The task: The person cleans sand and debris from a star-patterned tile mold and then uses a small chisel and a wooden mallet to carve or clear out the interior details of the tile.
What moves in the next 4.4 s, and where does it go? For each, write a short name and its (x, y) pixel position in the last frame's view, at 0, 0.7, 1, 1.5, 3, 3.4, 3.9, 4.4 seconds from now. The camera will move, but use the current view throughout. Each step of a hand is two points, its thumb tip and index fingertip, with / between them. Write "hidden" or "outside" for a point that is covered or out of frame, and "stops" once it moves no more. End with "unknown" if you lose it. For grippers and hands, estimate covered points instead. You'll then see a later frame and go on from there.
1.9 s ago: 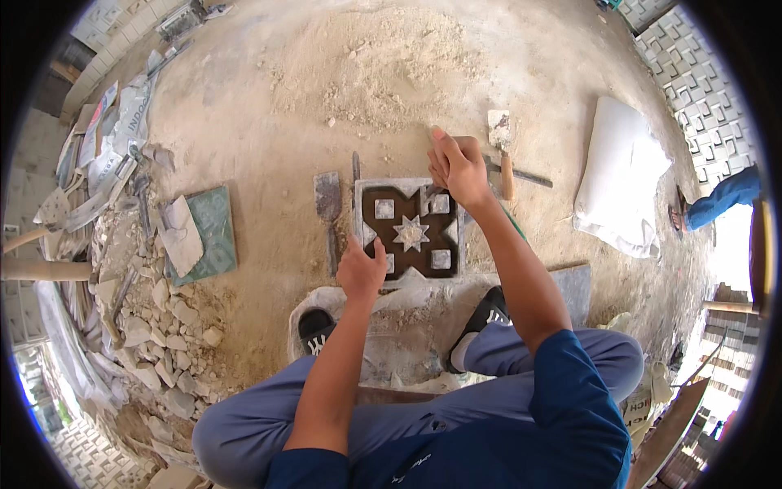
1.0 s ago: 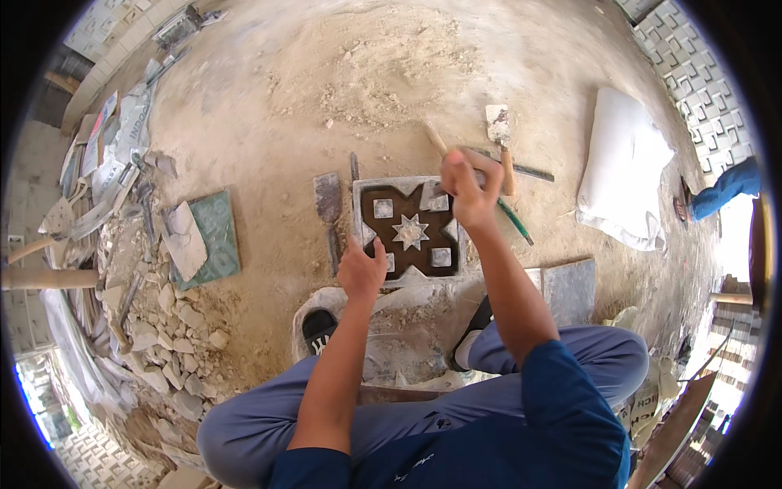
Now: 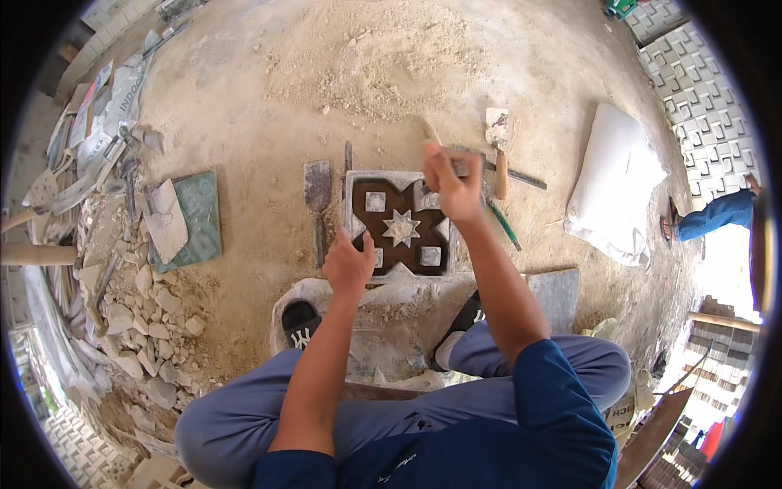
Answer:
right hand: (437, 144)/(435, 176) (430, 147)/(432, 177) (422, 143)/(430, 176) (420, 143)/(419, 153) (466, 146)/(456, 182) (454, 130)/(451, 168) (459, 127)/(449, 167) (458, 123)/(447, 161)

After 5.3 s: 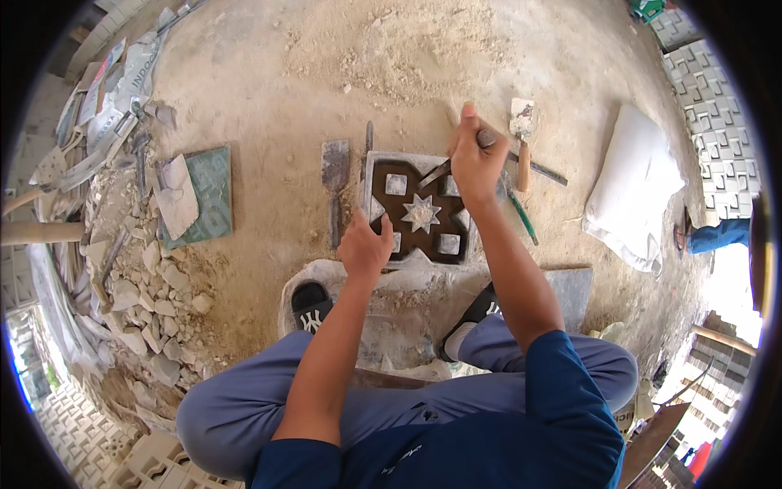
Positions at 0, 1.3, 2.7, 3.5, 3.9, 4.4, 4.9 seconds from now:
small metal chisel with a dark handle: (447, 165) (444, 173) (448, 172) (444, 174) (440, 180) (441, 170) (435, 175)
right hand: (464, 110)/(461, 152) (450, 122)/(457, 157) (462, 122)/(452, 156) (463, 128)/(458, 165) (520, 146)/(481, 178) (509, 129)/(477, 164) (464, 124)/(457, 165)

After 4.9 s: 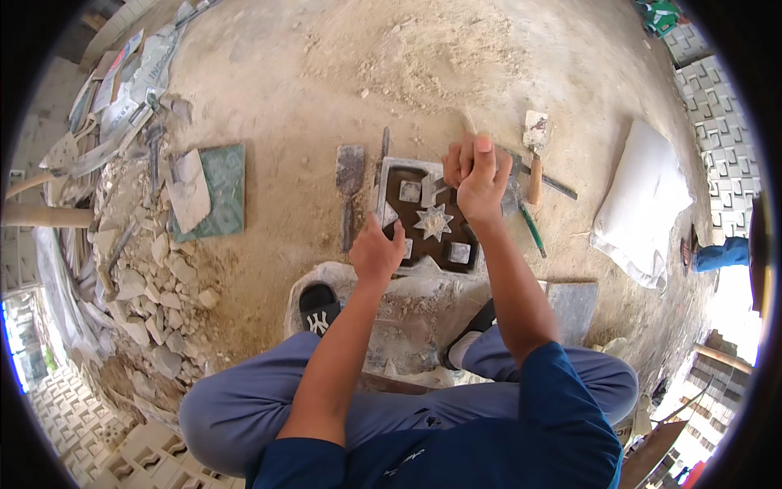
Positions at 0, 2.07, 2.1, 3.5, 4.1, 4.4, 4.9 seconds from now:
small metal chisel with a dark handle: (448, 183) (441, 189) (445, 193) (465, 179) (450, 185) stops
right hand: (480, 135)/(470, 175) (446, 139)/(448, 176) (447, 139)/(448, 176) (502, 149)/(485, 184) (468, 145)/(466, 184) (472, 133)/(462, 180) (462, 132)/(455, 183)

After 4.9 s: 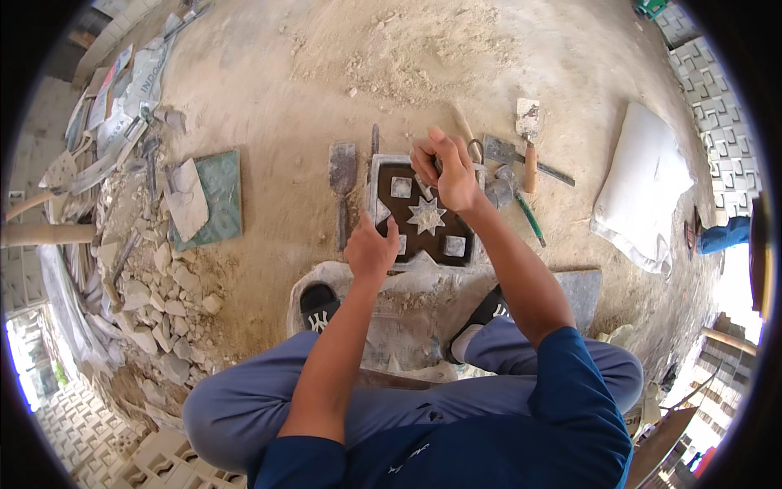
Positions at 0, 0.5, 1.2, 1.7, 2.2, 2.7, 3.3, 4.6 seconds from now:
small metal chisel with a dark handle: (431, 178) (437, 182) (453, 159) (441, 150) (434, 149) (445, 162) (440, 167) (489, 179)
right hand: (445, 123)/(443, 175) (452, 140)/(445, 180) (558, 159)/(502, 194) (520, 136)/(481, 179) (488, 146)/(466, 184) (490, 132)/(464, 178) (458, 141)/(453, 176) (536, 162)/(504, 192)

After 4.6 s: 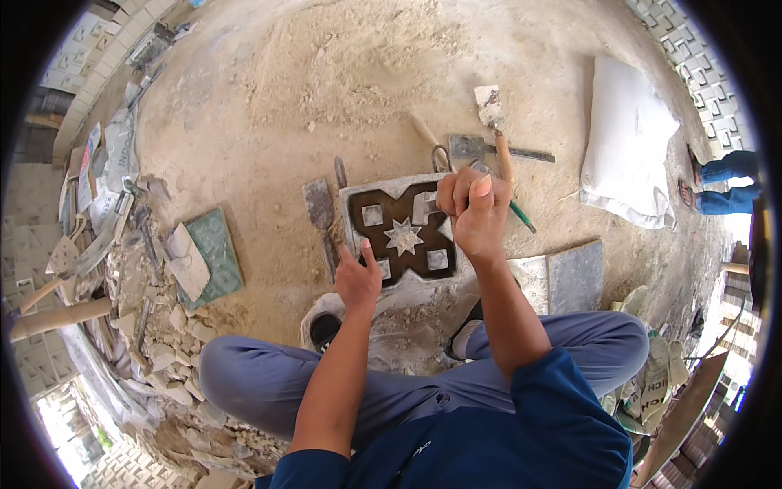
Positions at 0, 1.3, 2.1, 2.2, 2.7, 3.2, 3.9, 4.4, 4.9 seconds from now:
small metal chisel with a dark handle: (439, 205) (417, 202) (422, 195) (426, 197) (425, 199) (420, 200) (419, 194) (451, 224) (452, 213)
right hand: (480, 179)/(461, 210) (390, 180)/(411, 212) (405, 156)/(416, 186) (413, 162)/(423, 191) (412, 157)/(420, 190) (392, 160)/(408, 185) (404, 148)/(417, 184) (512, 190)/(482, 211) (446, 203)/(452, 200)

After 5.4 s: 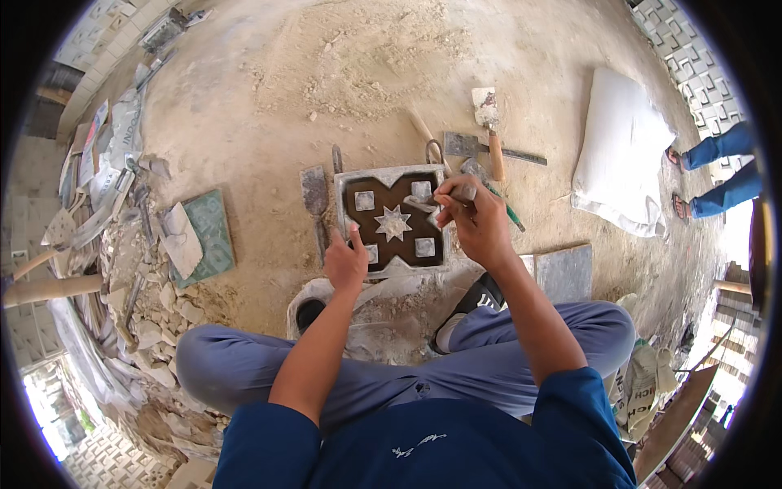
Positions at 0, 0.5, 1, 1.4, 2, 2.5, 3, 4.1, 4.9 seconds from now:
small metal chisel with a dark handle: (437, 205) (426, 195) (432, 207) (429, 210) (425, 203) (422, 195) stops
right hand: (445, 197)/(445, 194) (427, 203)/(422, 194) (449, 225)/(435, 216) (444, 221)/(432, 208) (433, 213)/(426, 200) (396, 189)/(413, 205) (422, 184)/(427, 202) (415, 171)/(425, 197) (428, 165)/(438, 198)

